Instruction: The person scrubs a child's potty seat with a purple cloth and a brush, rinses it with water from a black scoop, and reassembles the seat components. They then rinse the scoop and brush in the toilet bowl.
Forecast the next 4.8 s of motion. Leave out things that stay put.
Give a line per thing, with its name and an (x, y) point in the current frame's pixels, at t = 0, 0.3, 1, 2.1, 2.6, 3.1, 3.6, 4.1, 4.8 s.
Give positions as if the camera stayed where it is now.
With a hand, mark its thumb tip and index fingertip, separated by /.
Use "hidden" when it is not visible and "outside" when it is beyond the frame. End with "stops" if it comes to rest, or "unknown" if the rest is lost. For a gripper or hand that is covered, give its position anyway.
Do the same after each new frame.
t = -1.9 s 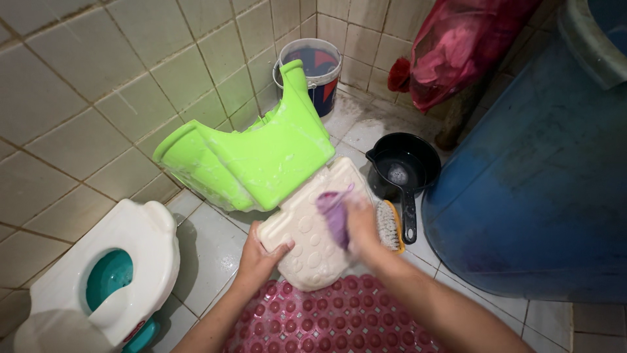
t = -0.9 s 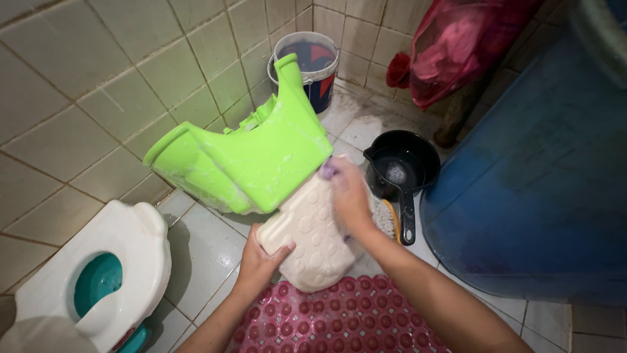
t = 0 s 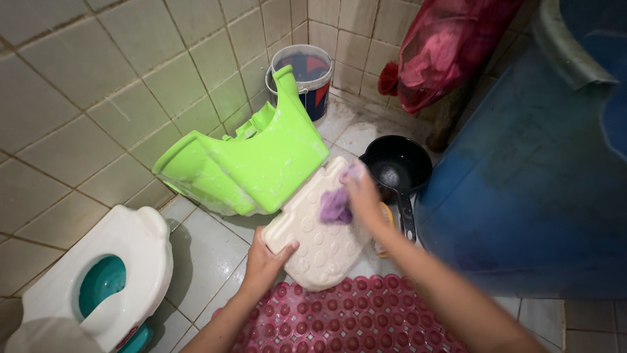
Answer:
green potty base with hinged cream lid: (274, 176) (274, 175) (266, 178) (275, 176) (237, 168) (237, 156) (224, 151) (224, 150) (237, 150)
purple cloth: (338, 201) (325, 234) (296, 186) (354, 244) (318, 280) (309, 291) (290, 290) (277, 309) (250, 251)
left hand: (296, 243)/(279, 232) (296, 242)/(277, 230) (299, 242)/(283, 230) (284, 246)/(280, 223) (202, 226)/(219, 225) (250, 233)/(248, 225) (235, 224)/(237, 199) (222, 226)/(220, 216) (211, 234)/(205, 212)
right hand: (343, 173)/(343, 160) (325, 213)/(320, 195) (285, 157)/(270, 143) (373, 197)/(370, 181) (321, 238)/(329, 200) (290, 267)/(286, 225) (271, 245)/(261, 238) (275, 309)/(266, 297) (251, 264)/(251, 238)

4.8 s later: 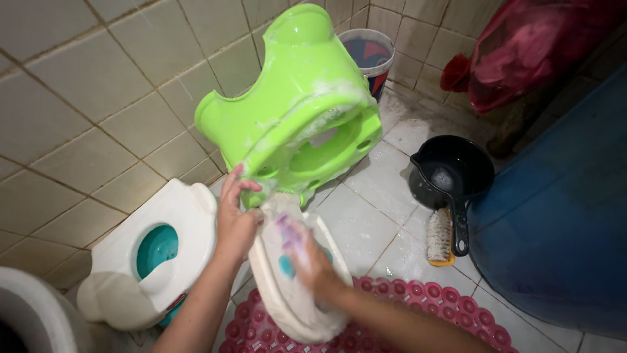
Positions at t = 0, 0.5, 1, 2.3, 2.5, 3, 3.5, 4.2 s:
green potty base with hinged cream lid: (292, 137) (325, 137) (339, 139) (299, 143) (295, 139) (288, 153) (272, 146) (273, 138)
purple cloth: (292, 238) (355, 166) (343, 193) (295, 116) (300, 168) (360, 165) (394, 203) (343, 200)
left hand: (259, 216)/(257, 194) (299, 217)/(302, 193) (312, 214)/(314, 195) (315, 217)/(313, 218) (317, 217)/(315, 216) (345, 283)/(339, 274) (315, 143)/(307, 159) (215, 237)/(172, 207)
right hand: (292, 251)/(294, 226) (345, 173)/(348, 166) (344, 205)/(339, 176) (319, 146)/(290, 131) (312, 171)/(290, 173) (366, 159)/(350, 144) (381, 233)/(374, 192) (309, 202)/(323, 188)

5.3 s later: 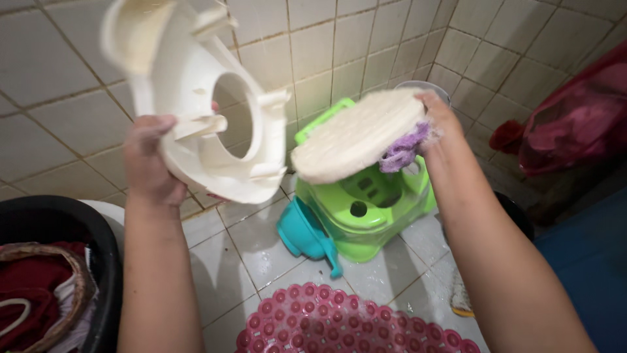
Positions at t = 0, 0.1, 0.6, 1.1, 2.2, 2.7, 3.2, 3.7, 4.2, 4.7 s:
green potty base with hinged cream lid: (364, 191) (366, 193) (371, 226) stops
purple cloth: (404, 150) (402, 153) (435, 225) (422, 278) stops
white potty seat ring: (206, 108) (192, 99) (238, 87) (379, 145) (399, 103) (387, 142) (397, 149) stops
black water scoop: (511, 218) (511, 218) (511, 218) (512, 217) hidden hidden hidden hidden hidden outside
left hand: (170, 118)/(201, 89) (140, 124)/(163, 75) (169, 122)/(194, 72) (314, 141)/(329, 124) (413, 135)/(435, 113) (392, 202)/(409, 163) outside outside outside outside
right hand: (416, 91)/(400, 92) (420, 98)/(406, 102) (425, 169)/(431, 176) (470, 247)/(476, 259) (540, 109)/(559, 89) (597, 132)/(617, 103) unknown

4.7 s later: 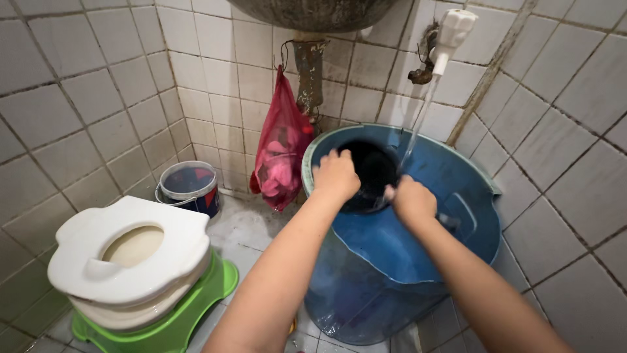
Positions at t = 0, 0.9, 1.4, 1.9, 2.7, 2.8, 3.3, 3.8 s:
white potty seat ring: (131, 247) (131, 247) (120, 213) (96, 234) (131, 276) (126, 277) (126, 276) (109, 277)
black water scoop: (364, 176) (369, 153) (205, 149) (127, 161) (151, 227) (154, 228) (210, 212) (234, 234)
left hand: (350, 174)/(347, 151) (159, 295)/(161, 257) (113, 207)/(112, 204) (10, 220)/(19, 209) (63, 311)/(28, 299) (64, 301)/(35, 284) (184, 284)/(170, 281) (155, 306)/(155, 297)
right hand: (388, 190)/(404, 195) (390, 151)/(393, 160) (244, 147)/(256, 160) (159, 171)/(172, 181) (168, 248)/(182, 251) (171, 256)/(185, 259) (220, 250)/(234, 253) (241, 257)/(250, 262)

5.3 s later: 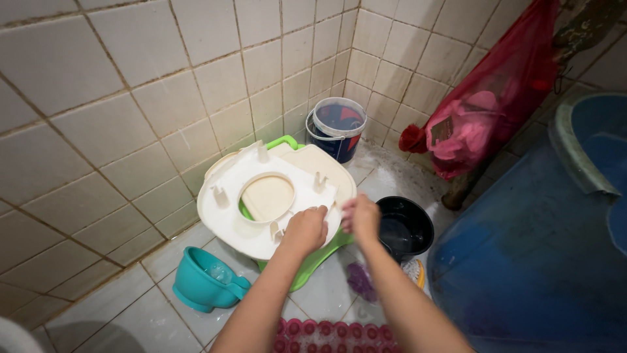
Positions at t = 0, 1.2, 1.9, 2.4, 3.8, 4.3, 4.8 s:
purple cloth: (361, 281) (346, 227) (344, 208) (345, 213) (389, 292) stops
white potty seat ring: (266, 199) (269, 197) (272, 200) (271, 203) (305, 204) (320, 214) (323, 241)
black water scoop: (402, 227) (402, 227) (402, 227) (402, 227) (412, 197) (407, 159) (414, 144)
left hand: (325, 222)/(323, 216) (320, 229)/(321, 221) (328, 226)/(328, 220) (332, 227)/(329, 221) (279, 170)/(288, 165) (342, 206)/(334, 189) (317, 230)/(295, 206)
right hand: (354, 199)/(347, 214) (342, 218)/(342, 203) (339, 230)/(343, 204) (342, 230)/(344, 211) (419, 226)/(432, 233) (417, 227)/(422, 230) (429, 206)/(434, 211)

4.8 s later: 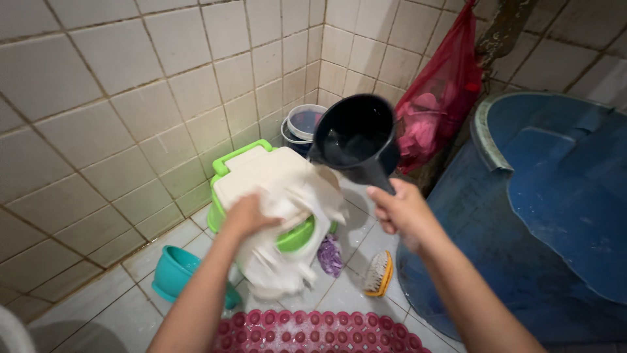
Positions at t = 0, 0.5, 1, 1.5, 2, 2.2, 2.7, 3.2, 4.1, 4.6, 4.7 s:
green potty base with hinged cream lid: (263, 196) (263, 196) (263, 196) (266, 176) (263, 183) stops
white potty seat ring: (286, 230) (325, 284) stops
black water scoop: (357, 137) (344, 156) (313, 120) (328, 102) (312, 137) (357, 122) (587, 96) (515, 185) (358, 86) (306, 86) (310, 90)
left hand: (282, 222)/(262, 200) (310, 227)/(306, 210) (282, 219)/(288, 211) (211, 100)/(223, 83) (289, 179)/(288, 178) (309, 163)/(305, 166) (508, 115)/(504, 91) (441, 133)/(439, 126) (276, 114)/(279, 120) (204, 93)/(213, 67) (216, 98)/(228, 80)
right hand: (368, 189)/(374, 194) (356, 209)/(360, 210) (327, 182)/(336, 187) (334, 166)/(347, 171) (331, 202)/(334, 196) (362, 184)/(377, 175) (611, 156)/outside (517, 231)/(515, 226) (368, 96)/(381, 96) (306, 101)/(313, 105) (308, 110)/(311, 112)

